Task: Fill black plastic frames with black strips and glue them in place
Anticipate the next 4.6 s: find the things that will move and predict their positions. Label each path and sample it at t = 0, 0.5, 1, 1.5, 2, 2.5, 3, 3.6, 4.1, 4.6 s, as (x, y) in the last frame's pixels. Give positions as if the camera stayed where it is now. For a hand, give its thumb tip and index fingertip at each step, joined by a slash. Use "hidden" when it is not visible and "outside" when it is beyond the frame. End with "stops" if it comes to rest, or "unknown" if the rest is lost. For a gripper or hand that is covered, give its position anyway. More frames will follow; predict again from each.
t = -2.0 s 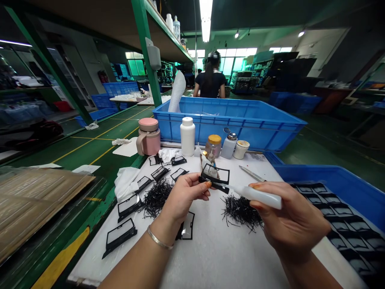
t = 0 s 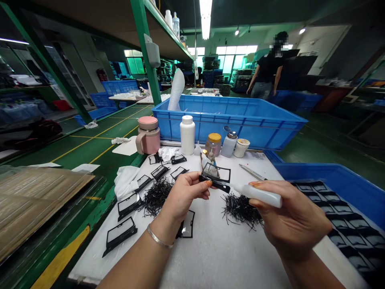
translucent glue squeeze bottle: (260, 196) (251, 198) (256, 174) (244, 172) (244, 172) stops
black plastic frame: (216, 177) (209, 170) (198, 162) (209, 169) (194, 158) (194, 158) (205, 167) (219, 179) (217, 178) (216, 177)
thin applicator stick: hidden hidden hidden hidden hidden (214, 165) (266, 157) (240, 170) (241, 170) (238, 173)
left hand: (213, 181)/(214, 183) (207, 176)/(207, 178) (198, 170)/(196, 171) (208, 176)/(208, 178) (194, 167)/(193, 168) (193, 165)/(192, 168) (203, 172)/(202, 177) (217, 184)/(217, 187) stops
right hand: (248, 196)/(255, 189) (245, 201)/(247, 195) (252, 174)/(251, 173) (240, 174)/(240, 169) (241, 165)/(241, 160) (217, 163)/(215, 165) (273, 156)/(272, 154) (251, 165)/(247, 163) (258, 163)/(255, 163) (256, 164)/(253, 164)

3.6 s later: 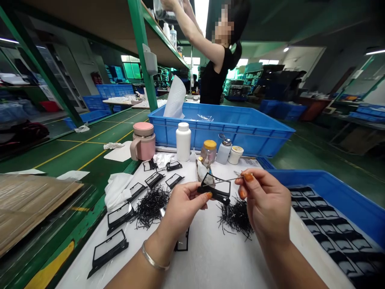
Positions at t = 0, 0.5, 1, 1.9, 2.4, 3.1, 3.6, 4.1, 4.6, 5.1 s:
black plastic frame: (215, 188) (213, 187) (213, 186) (191, 168) (201, 177) (207, 182) (204, 180) (204, 180) (202, 178) (186, 165)
thin applicator stick: (236, 179) (237, 179) (234, 182) (211, 172) (229, 172) (220, 179) (238, 172) (223, 181) (231, 176) (212, 169)
left hand: (214, 194)/(214, 197) (213, 193)/(213, 195) (212, 192)/(212, 195) (188, 176)/(186, 176) (201, 182)/(200, 185) (205, 187)/(205, 189) (202, 185)/(202, 187) (203, 185)/(202, 188) (201, 183)/(200, 186) (185, 171)/(185, 171)
right hand: (246, 174)/(242, 173) (253, 172)/(250, 172) (251, 173)/(248, 173) (216, 166)/(214, 168) (248, 173)/(246, 170) (228, 179)/(227, 177) (259, 171)/(258, 169) (235, 178)/(233, 177) (256, 174)/(255, 172) (220, 163)/(218, 166)

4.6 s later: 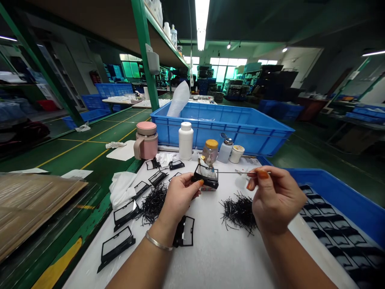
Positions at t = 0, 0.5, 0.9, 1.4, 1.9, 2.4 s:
black plastic frame: (206, 176) (190, 163) (193, 164) (203, 172) (220, 193) (222, 210)
thin applicator stick: (236, 173) (215, 167) (216, 164) hidden hidden hidden
left hand: (206, 180)/(204, 183) (190, 169)/(190, 169) (193, 171)/(192, 166) (202, 176)/(203, 173) (215, 193)/(219, 187) (218, 205)/(227, 187)
right hand: (260, 171)/(258, 169) (224, 161)/(222, 164) (220, 159)/(219, 162) (225, 165)/(222, 163) (246, 184)/(240, 179) (239, 194)/(234, 195)

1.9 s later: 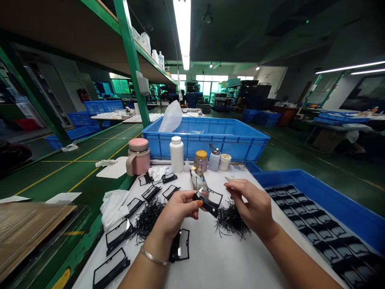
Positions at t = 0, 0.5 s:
black plastic frame: (209, 201) (211, 216)
left hand: (205, 201)/(209, 196) (207, 212)/(215, 194)
right hand: (231, 190)/(224, 186) (225, 200)/(219, 201)

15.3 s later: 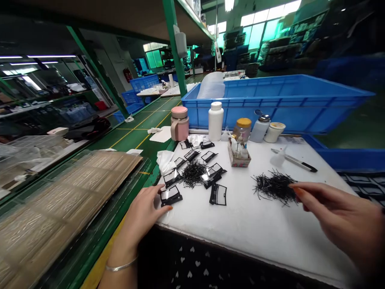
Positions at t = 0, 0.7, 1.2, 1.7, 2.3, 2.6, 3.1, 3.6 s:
black plastic frame: (208, 179) (211, 176) (212, 174) (210, 173) (320, 197) (309, 204) (277, 150) (265, 158)
left hand: (170, 204)/(166, 186) (212, 180)/(209, 178) (214, 180)/(207, 173) (211, 165)/(209, 167) (299, 179)/(299, 183) (292, 185)/(289, 185) (260, 188)/(265, 192) (269, 196)/(268, 200)
right hand: (299, 189)/(295, 184) (271, 163)/(266, 164) (272, 162)/(267, 164) (270, 162)/(266, 165) (279, 173)/(277, 184) (281, 190)/(282, 198) (285, 158)/(286, 156) (277, 162)/(275, 160)

